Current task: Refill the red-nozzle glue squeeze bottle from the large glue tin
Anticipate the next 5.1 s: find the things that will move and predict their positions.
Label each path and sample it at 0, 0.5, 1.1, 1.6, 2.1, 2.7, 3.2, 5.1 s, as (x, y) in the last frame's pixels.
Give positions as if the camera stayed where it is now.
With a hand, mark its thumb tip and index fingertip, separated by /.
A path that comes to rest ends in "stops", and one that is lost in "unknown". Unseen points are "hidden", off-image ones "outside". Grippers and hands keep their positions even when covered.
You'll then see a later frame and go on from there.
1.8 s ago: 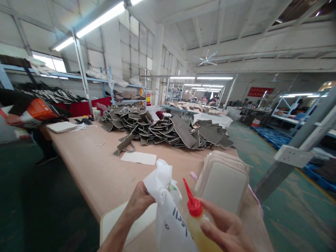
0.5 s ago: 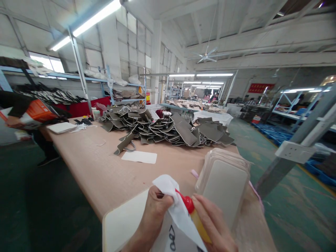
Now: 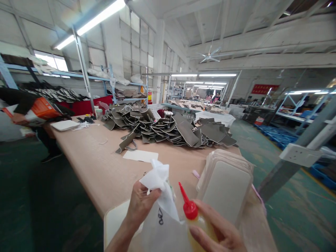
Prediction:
red-nozzle glue squeeze bottle: (198, 228) (208, 232) (214, 225) (195, 233) (196, 226) (198, 229) (210, 222) (217, 208)
white cloth with black writing: (162, 200) (166, 204) (164, 218) (166, 210) (169, 204) (171, 205) hidden (181, 207)
left hand: (163, 188)/(164, 185) (171, 211)/(170, 216) (169, 217)/(170, 214) unknown
right hand: (193, 228)/(191, 206) (199, 239)/(193, 213) (198, 233)/(194, 214) (193, 231)/(181, 210) (188, 227)/(189, 204) (191, 231)/(192, 211) (202, 225)/(204, 204) (202, 208)/(201, 194)

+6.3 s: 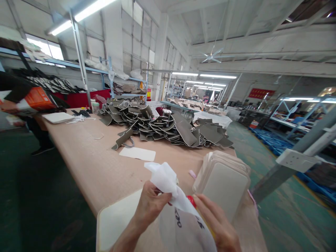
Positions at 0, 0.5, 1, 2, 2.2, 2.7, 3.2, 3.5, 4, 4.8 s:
red-nozzle glue squeeze bottle: (202, 216) (196, 227) (204, 227) (208, 224) (208, 228) (209, 235) outside outside outside (190, 236)
white cloth with black writing: (174, 202) (174, 200) (175, 203) (176, 209) (175, 209) (166, 204) (175, 210) (187, 230) outside (164, 196)
right hand: (199, 218)/(195, 198) (191, 225)/(187, 206) (201, 226)/(196, 204) (196, 228)/(195, 206) (198, 224)/(197, 207) (207, 232)/(198, 212) outside/(197, 232) outside/(202, 239) outside (183, 232)/(180, 217)

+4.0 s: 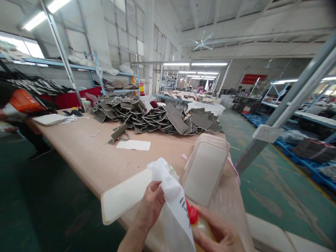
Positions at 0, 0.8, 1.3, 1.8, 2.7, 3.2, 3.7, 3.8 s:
red-nozzle glue squeeze bottle: (199, 228) (170, 192) (167, 186) (179, 200) (200, 223) (200, 221) (201, 219) (207, 218)
white cloth with black writing: (173, 200) (151, 169) (154, 168) (157, 172) (171, 184) (178, 189) (172, 177) (173, 167)
left hand: (168, 184)/(173, 175) (159, 181)/(164, 181) (161, 179)/(164, 173) (158, 179)/(173, 178) (183, 181)/(172, 194) (179, 175)/(179, 185) (170, 175)/(171, 184) (180, 199)/(177, 191)
right hand: (192, 232)/(185, 210) (164, 190)/(164, 183) (160, 180)/(163, 178) (172, 193)/(173, 188) (192, 222)/(197, 204) unknown

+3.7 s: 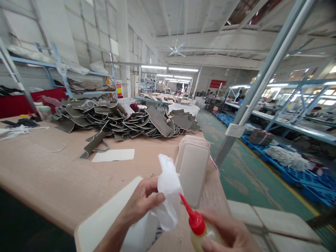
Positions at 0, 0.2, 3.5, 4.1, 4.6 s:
red-nozzle glue squeeze bottle: (204, 237) (209, 232) hidden hidden (213, 219)
white cloth with black writing: (168, 195) (169, 184) (184, 183) (181, 188) (176, 176)
left hand: (167, 195)/(167, 202) (183, 224)/(175, 210) (195, 185)/(191, 191) (191, 183)/(191, 186) (190, 186)/(188, 194)

